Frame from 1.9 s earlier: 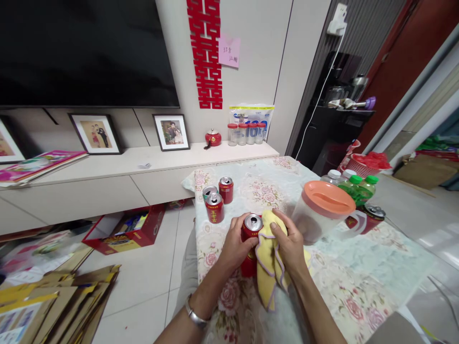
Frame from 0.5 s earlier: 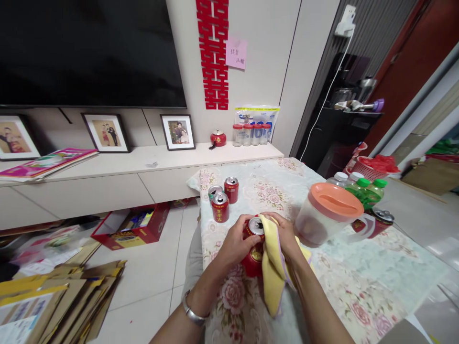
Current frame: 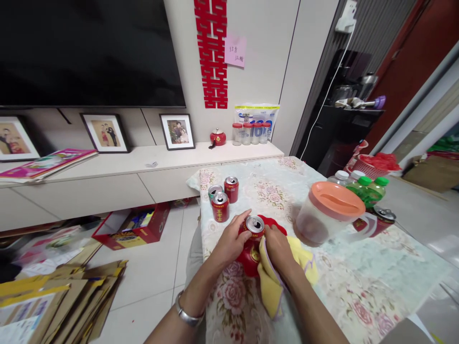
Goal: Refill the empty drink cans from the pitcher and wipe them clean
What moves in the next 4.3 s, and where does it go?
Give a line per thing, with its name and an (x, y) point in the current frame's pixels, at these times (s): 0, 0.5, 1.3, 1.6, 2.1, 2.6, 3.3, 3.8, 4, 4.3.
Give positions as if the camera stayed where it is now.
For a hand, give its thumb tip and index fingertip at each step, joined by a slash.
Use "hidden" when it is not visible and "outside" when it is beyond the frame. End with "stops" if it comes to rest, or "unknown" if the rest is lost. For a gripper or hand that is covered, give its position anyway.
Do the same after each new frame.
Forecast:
red drink can: (253, 235) (254, 236) (255, 235) (255, 235) (256, 235) (256, 233) (271, 235) (271, 217) (271, 218) (267, 219)
yellow cloth: (276, 274) (273, 268) (271, 269) (274, 267) (278, 271) (274, 271) (290, 276) hidden hidden hidden
red scalloped plate: (255, 252) (255, 252) (255, 252) (255, 252) (255, 252) (255, 252) (255, 252) (241, 251) (245, 249) (245, 249)
left hand: (248, 233)/(252, 211) (259, 237)/(253, 212) (262, 236)/(255, 213) (261, 237)/(255, 212) (258, 238)/(255, 213) (267, 236)/(252, 214) (285, 239)/(276, 214) (281, 213)/(271, 200) (279, 215)/(269, 199) (274, 215)/(264, 201)
right hand: (261, 236)/(261, 237) (268, 221)/(264, 214) (265, 233)/(258, 237) (267, 223)/(258, 225) (264, 223)/(256, 224) (274, 231)/(270, 222) (272, 215)/(264, 218) unknown

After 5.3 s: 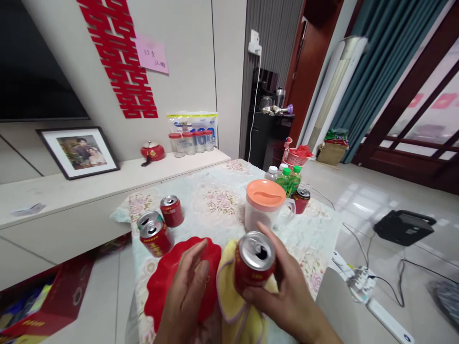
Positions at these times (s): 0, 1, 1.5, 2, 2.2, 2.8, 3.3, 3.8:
red drink can: (254, 264) (295, 209) (292, 205) stops
red drink can: (156, 238) (156, 238) (156, 238) (156, 238) (156, 238) (154, 237) (156, 237) (195, 257)
right hand: (243, 287)/(257, 225) (287, 212)/(299, 202) (286, 218)/(293, 217) (287, 218)/(296, 220) (292, 223)/(298, 221) (290, 222)/(299, 219) (292, 222)/(295, 216) (262, 270)/(259, 243)

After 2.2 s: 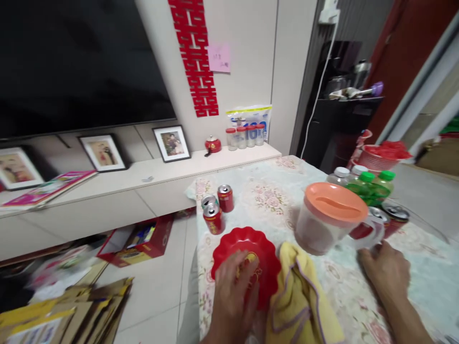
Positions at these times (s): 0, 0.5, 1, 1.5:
red drink can: (213, 220) (212, 217) (215, 217) (244, 246)
left hand: (247, 279)/(254, 259) (222, 221)/(197, 208) (225, 221)/(208, 211) (254, 252)/(238, 235)
right hand: (364, 246)/(375, 246) (362, 244)/(376, 243) (364, 245)/(371, 238) (317, 289)/(315, 257)

